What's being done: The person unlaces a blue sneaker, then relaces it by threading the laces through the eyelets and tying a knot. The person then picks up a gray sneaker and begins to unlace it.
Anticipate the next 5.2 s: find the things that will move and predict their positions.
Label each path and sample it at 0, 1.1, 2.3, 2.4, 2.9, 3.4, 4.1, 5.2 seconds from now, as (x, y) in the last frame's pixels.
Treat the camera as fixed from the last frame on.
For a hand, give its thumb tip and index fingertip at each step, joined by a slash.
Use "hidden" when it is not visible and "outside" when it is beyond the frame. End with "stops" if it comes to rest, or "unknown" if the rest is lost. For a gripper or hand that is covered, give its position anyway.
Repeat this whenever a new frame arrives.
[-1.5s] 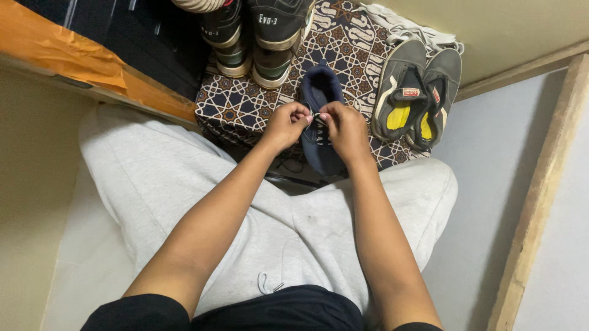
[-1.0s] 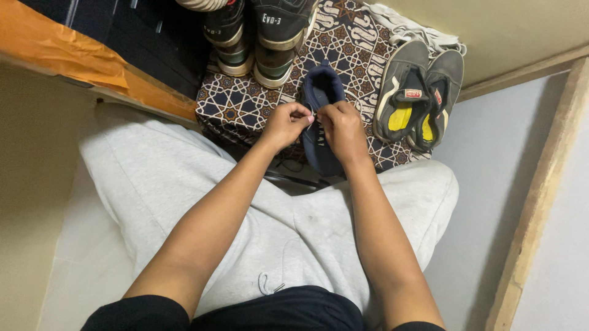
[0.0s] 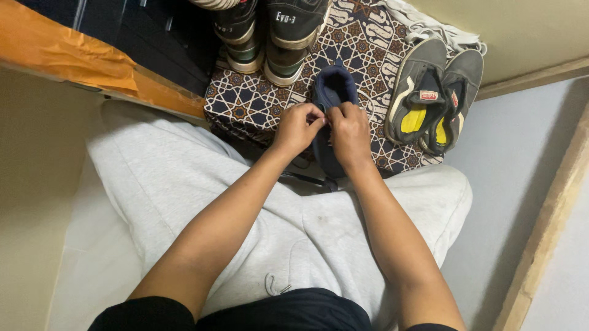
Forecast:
blue sneaker: (330, 118) (335, 121) (361, 136) (362, 136) (366, 137) (360, 135) (359, 135) (362, 129)
white lace of blue sneaker: (327, 122) (329, 124) (338, 129) (338, 129) (331, 121) (332, 122) (332, 126) (336, 129)
left hand: (323, 119)/(321, 118) (325, 120)/(324, 114) (321, 117)/(318, 112) (322, 119)/(320, 113) (291, 100)/(289, 97) (281, 91)/(277, 81) (307, 108)/(308, 105) (308, 104)/(322, 82)
right hand: (333, 122)/(329, 115) (334, 119)/(332, 114) (350, 122)/(338, 110) (350, 122)/(337, 109) (357, 125)/(345, 108) (360, 123)/(348, 108) (358, 125)/(346, 109) (353, 138)/(361, 137)

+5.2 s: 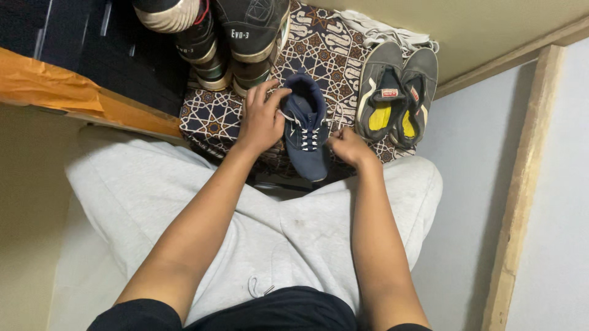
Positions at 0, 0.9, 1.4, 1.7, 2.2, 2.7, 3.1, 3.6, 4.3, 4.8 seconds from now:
blue sneaker: (305, 127) (313, 116) (312, 84) (317, 87) (329, 87) (315, 82) stops
white lace of blue sneaker: (307, 134) (324, 126) (322, 77) (322, 77) (322, 77) (327, 81) (324, 107) (313, 101) (318, 104) (315, 122)
left hand: (278, 114)/(287, 91) (275, 93)/(278, 81) (277, 112)/(274, 115) (298, 120)/(286, 119) (293, 111)/(299, 121) (293, 103)/(289, 96) (308, 112)/(304, 111) (312, 122)/(318, 119) (298, 112)/(313, 108) (309, 111)/(317, 108)
right hand: (329, 141)/(338, 140) (335, 113)/(338, 110) (314, 105)/(341, 102) (308, 115)/(332, 104) (327, 117)/(343, 109) (334, 125)/(332, 142) (326, 125)/(315, 128) (317, 112)/(306, 126) (311, 118)/(305, 128) (319, 102)/(304, 108)

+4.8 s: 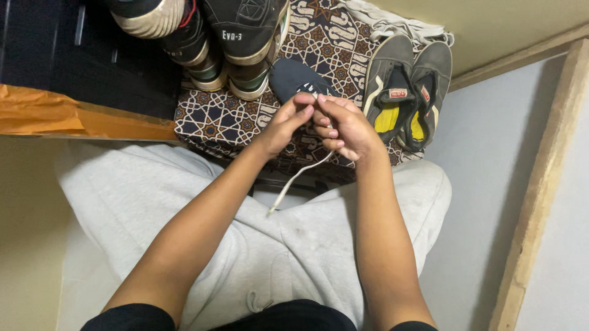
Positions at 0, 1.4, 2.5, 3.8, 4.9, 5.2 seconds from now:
blue sneaker: (300, 85) (316, 94) (330, 99) outside outside outside
white lace of blue sneaker: (315, 124) (332, 105) (332, 106) outside stops
left hand: (311, 105)/(321, 101) (329, 135)/(336, 120) (328, 128)/(308, 101) outside outside outside
right hand: (322, 97)/(306, 103) (353, 115)/(354, 92) (335, 114)/(350, 109) outside outside outside

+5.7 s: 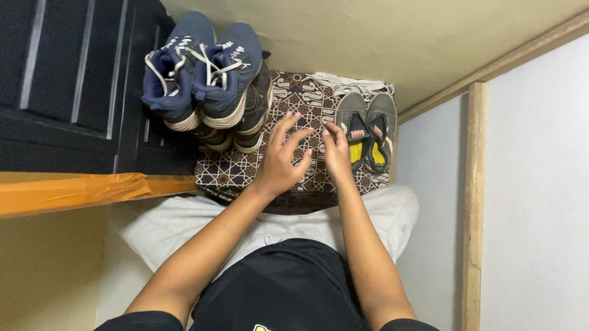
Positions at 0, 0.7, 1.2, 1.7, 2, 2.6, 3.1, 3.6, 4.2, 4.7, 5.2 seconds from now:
gray sneaker with yellow insole: (352, 129) (346, 132) (336, 140) (315, 153) (306, 171) (308, 170) (315, 160) (316, 159) (311, 163) (313, 156) (313, 156)
long flat white shoelace: hidden hidden hidden (354, 94) (354, 94) (354, 94) (354, 94) (354, 94) (354, 94) (350, 99) (355, 110)
left hand: (308, 152)/(310, 130) (347, 161)/(340, 163) (334, 165)/(325, 165) (283, 165)/(285, 150) (287, 154)/(293, 147) (309, 140)/(314, 125) (308, 163)/(303, 150) (307, 164)/(302, 150) (316, 135)/(314, 123) (333, 124)/(332, 107) (334, 121)/(335, 118)
right hand: (325, 131)/(328, 123) (354, 163)/(359, 162) (339, 172)/(350, 166) (329, 164)/(330, 162) (318, 171)/(322, 150) (322, 170)/(325, 169) (322, 168)/(328, 158) (319, 169)/(325, 158) (323, 168)/(329, 162) (320, 183)/(328, 172) (323, 175)/(327, 169)

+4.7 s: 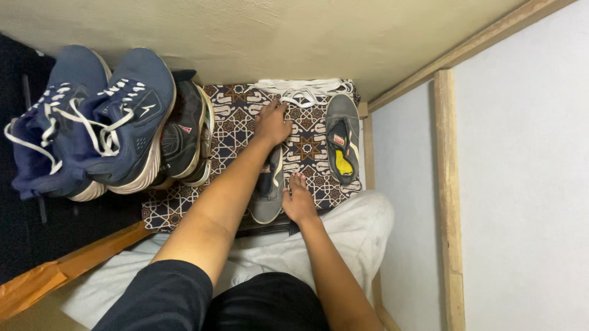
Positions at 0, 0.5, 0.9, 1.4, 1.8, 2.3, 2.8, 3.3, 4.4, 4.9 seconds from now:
long flat white shoelace: (298, 97) (303, 114) (296, 146) (295, 171) (274, 203) (299, 232) (284, 210) (297, 213) stops
left hand: (288, 123)/(284, 103) (288, 123)/(287, 119) (294, 164)/(293, 159) (270, 200)/(273, 200) (261, 232)/(265, 234) (303, 246)/(307, 243) (290, 222)/(289, 198) (274, 210)/(272, 201) stops
right hand: (286, 190)/(294, 175) (288, 181)/(292, 172) (307, 152)/(295, 156) (320, 164)/(307, 164) (339, 158)/(323, 153) (332, 143)/(322, 133) (296, 196)/(291, 195) (294, 223)/(288, 222) (284, 206)/(286, 201) (282, 204)/(286, 200)

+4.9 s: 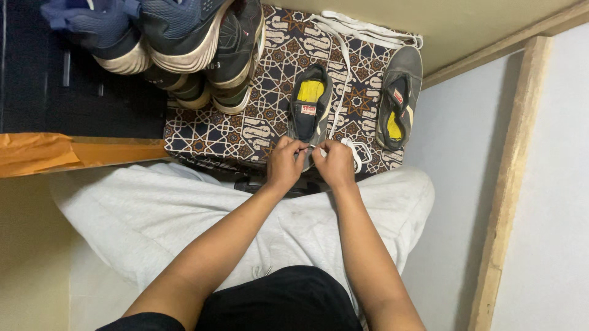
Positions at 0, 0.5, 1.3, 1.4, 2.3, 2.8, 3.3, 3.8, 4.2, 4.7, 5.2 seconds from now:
long flat white shoelace: (342, 145) (344, 148) (348, 148) (348, 148) (345, 145) (307, 138) (283, 140) (297, 142) (281, 134) (251, 132) (289, 159)
left hand: (305, 151)/(306, 146) (302, 147)/(305, 144) (304, 147)/(303, 143) (305, 146)/(304, 143) (288, 136)/(288, 135) (261, 121)/(262, 121) (148, 109)/(152, 104) (286, 146)/(279, 139) (250, 120)/(248, 130) (177, 116)/(178, 132) (296, 151)/(292, 150)
right hand: (315, 148)/(319, 147) (315, 147)/(317, 147) (309, 142)/(320, 140) (310, 141)/(320, 139) (320, 138)/(325, 138) (321, 139)/(326, 138) (321, 139)/(326, 138) (319, 138)/(323, 138) (322, 136)/(327, 135) (320, 136)/(325, 134) (297, 148)/(294, 152)

